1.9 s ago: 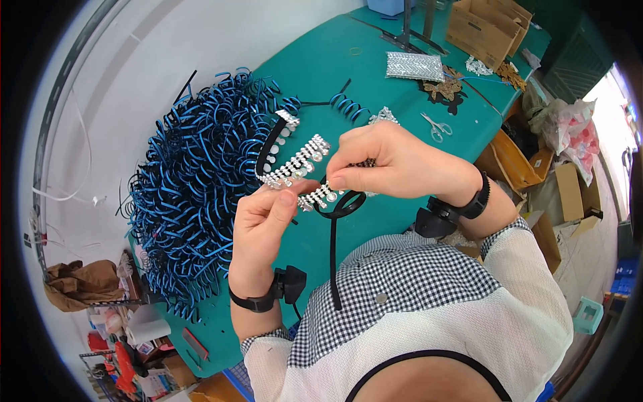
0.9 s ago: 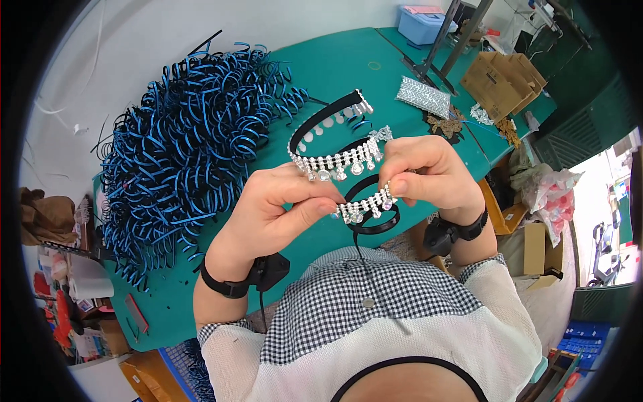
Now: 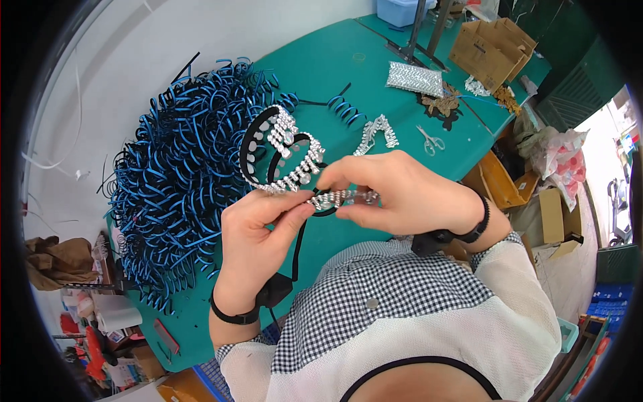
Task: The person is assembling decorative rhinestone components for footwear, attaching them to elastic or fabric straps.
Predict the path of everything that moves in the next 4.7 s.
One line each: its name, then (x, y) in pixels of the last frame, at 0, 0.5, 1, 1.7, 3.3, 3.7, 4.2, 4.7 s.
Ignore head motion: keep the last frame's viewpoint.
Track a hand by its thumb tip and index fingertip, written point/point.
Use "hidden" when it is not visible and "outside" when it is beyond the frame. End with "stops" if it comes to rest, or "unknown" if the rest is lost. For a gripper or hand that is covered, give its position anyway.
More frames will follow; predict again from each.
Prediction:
black spiral strap with rhinestone trim: (296, 176) (297, 176) (275, 169) (290, 177) (315, 155) (309, 156) (290, 168) (271, 172)
left hand: (307, 210)/(305, 194) (307, 217)/(302, 196) (288, 218)/(282, 195) (299, 227)/(297, 202) (289, 211)/(298, 194) (316, 212)/(316, 187) (306, 207)/(308, 189) (288, 218)/(282, 201)
right hand: (345, 213)/(328, 186) (367, 184)/(353, 170) (371, 189)/(353, 181) (394, 237)/(405, 231) (355, 189)/(353, 195) (332, 194)/(338, 192) (354, 218)/(326, 187) (371, 193)/(368, 188)

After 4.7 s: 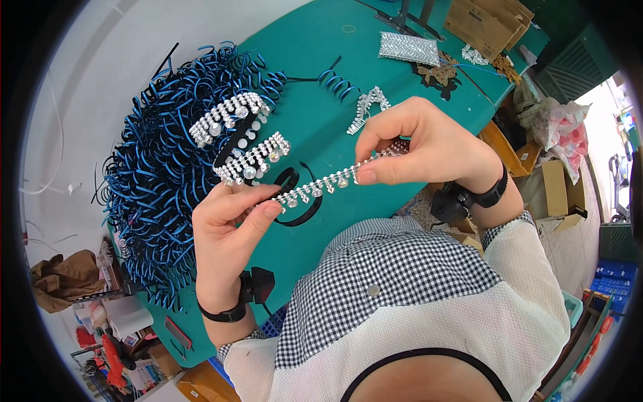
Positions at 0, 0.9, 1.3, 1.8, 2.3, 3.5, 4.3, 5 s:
black spiral strap with rhinestone trim: (255, 161) (271, 203) (268, 185) (284, 143) (269, 131) (232, 159) (244, 164) (263, 177)
left hand: (279, 208)/(271, 190) (283, 259)/(277, 239) (272, 243)/(280, 206) (281, 189)/(283, 167) (295, 170)/(287, 159) (263, 205)/(260, 188) (275, 228)/(262, 206) (282, 239)/(267, 199)
right hand: (367, 175)/(364, 169) (348, 191)/(339, 185) (339, 196)/(315, 192) (327, 177)/(324, 173) (327, 184)/(305, 157) (368, 195)/(366, 184) (360, 178)/(356, 174) (349, 182)/(343, 179)

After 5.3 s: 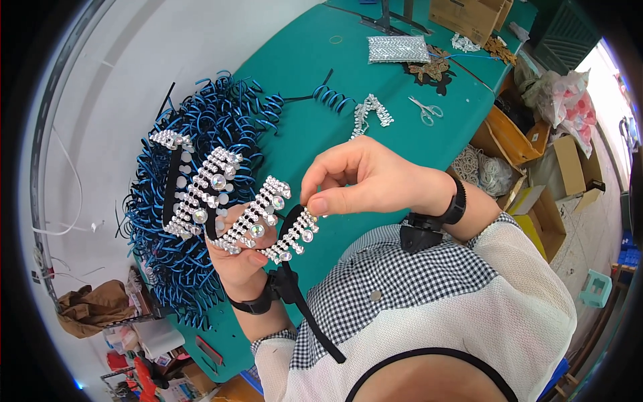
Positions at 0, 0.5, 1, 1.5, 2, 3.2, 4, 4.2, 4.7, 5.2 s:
black spiral strap with rhinestone trim: (249, 213) (263, 182) (266, 165) (259, 182) (227, 181) (226, 188) (235, 192) (239, 191) (245, 189) (285, 157)
left hand: (264, 263)/(245, 222) (262, 225)/(275, 200) (290, 224)/(286, 192) (282, 215)/(283, 204) (275, 243)/(269, 231) (288, 266)/(274, 247) (289, 281)/(280, 263) (293, 280)/(283, 262) (299, 285)/(291, 261) (254, 222)/(252, 208)
right hand: (315, 214)/(306, 207) (311, 205)/(308, 209) (298, 203)/(303, 199) (306, 218)/(302, 206) (348, 215)/(344, 207) (350, 221)/(348, 212) (346, 230)/(342, 221) (345, 226)/(345, 216) (336, 231)/(325, 218) (323, 204)/(323, 204)

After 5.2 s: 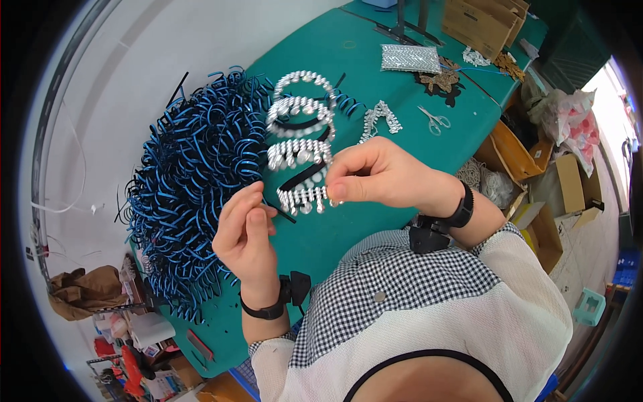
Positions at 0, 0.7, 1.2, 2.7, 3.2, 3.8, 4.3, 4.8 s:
black spiral strap with rhinestone trim: (299, 151) (299, 140) (287, 133) (222, 183) (225, 184) (252, 159) (261, 215) (269, 194)
left hand: (262, 213)/(261, 199) (312, 229)/(318, 226) (295, 235)/(299, 222) (270, 233)/(265, 230) (277, 231)/(271, 227) (284, 209)/(275, 188) (327, 195)/(316, 166) (324, 190)/(323, 177)
right hand: (333, 199)/(332, 200) (330, 189)/(330, 191) (323, 187)/(326, 179) (353, 175)/(361, 160) (359, 161)/(365, 148) (349, 150)/(350, 137) (335, 185)/(339, 172) (344, 182)/(330, 163)

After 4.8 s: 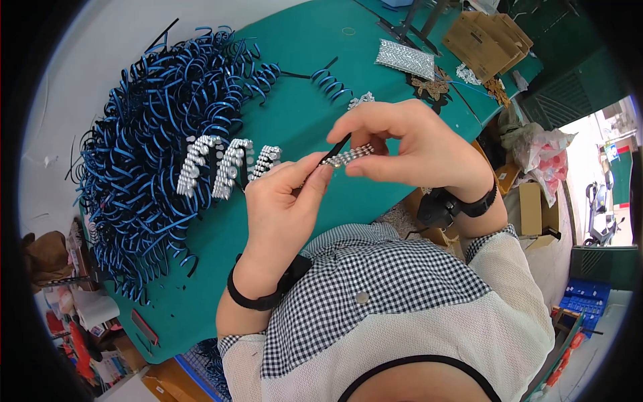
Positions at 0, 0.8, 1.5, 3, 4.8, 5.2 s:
black spiral strap with rhinestone trim: (256, 166) (243, 162) (264, 139) (281, 135) (240, 162) (241, 158)
small scissors with clear handles: hidden hidden (417, 121) (425, 181) (399, 198) (394, 200)
left hand: (320, 171)/(319, 157) (310, 153)/(316, 147) (300, 138)/(317, 133) (332, 159)/(342, 126) (284, 194)/(306, 156) (283, 192)/(303, 151)
right hand: (356, 166)/(343, 141) (333, 150)/(331, 123) (400, 134)/(402, 131) (453, 213)/(418, 161) (430, 231)/(380, 195) (426, 233)/(378, 196)

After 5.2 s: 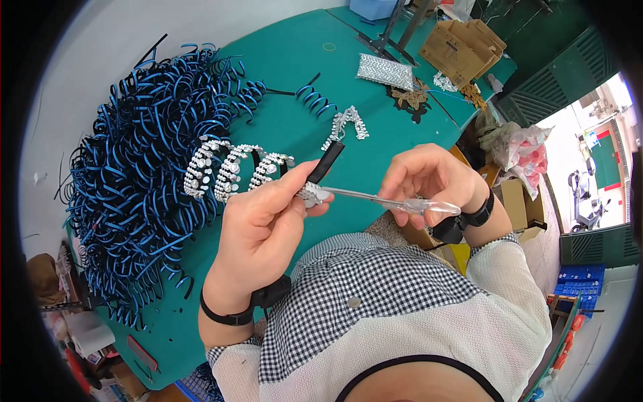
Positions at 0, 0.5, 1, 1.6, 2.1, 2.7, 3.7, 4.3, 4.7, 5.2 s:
black spiral strap with rhinestone trim: (256, 169) (240, 174) (206, 200) (204, 192) (204, 194) (204, 188) (211, 196) (242, 208) (252, 205) (276, 261)
small scissors with clear handles: (397, 202) (399, 200) (394, 199) (389, 198) (384, 196) (376, 193) (375, 159) (394, 130) hidden hidden
left hand: (298, 200)/(316, 161) (292, 202)/(314, 162) (289, 205)/(315, 160) (290, 205)/(311, 163) (295, 195)/(311, 153) (295, 191)/(292, 141) (255, 165)/(266, 147) (246, 154)/(276, 137) (226, 188)/(254, 137) (261, 213)/(256, 176)
right hand: (434, 225)/(386, 199) (423, 218)/(388, 196) (422, 217)/(389, 196) (412, 210)/(380, 194) (408, 214)/(375, 193) (393, 213)/(364, 187) (377, 171)/(380, 163) (393, 143)/(401, 132) (326, 139)/(324, 123) (283, 194)/(272, 177)

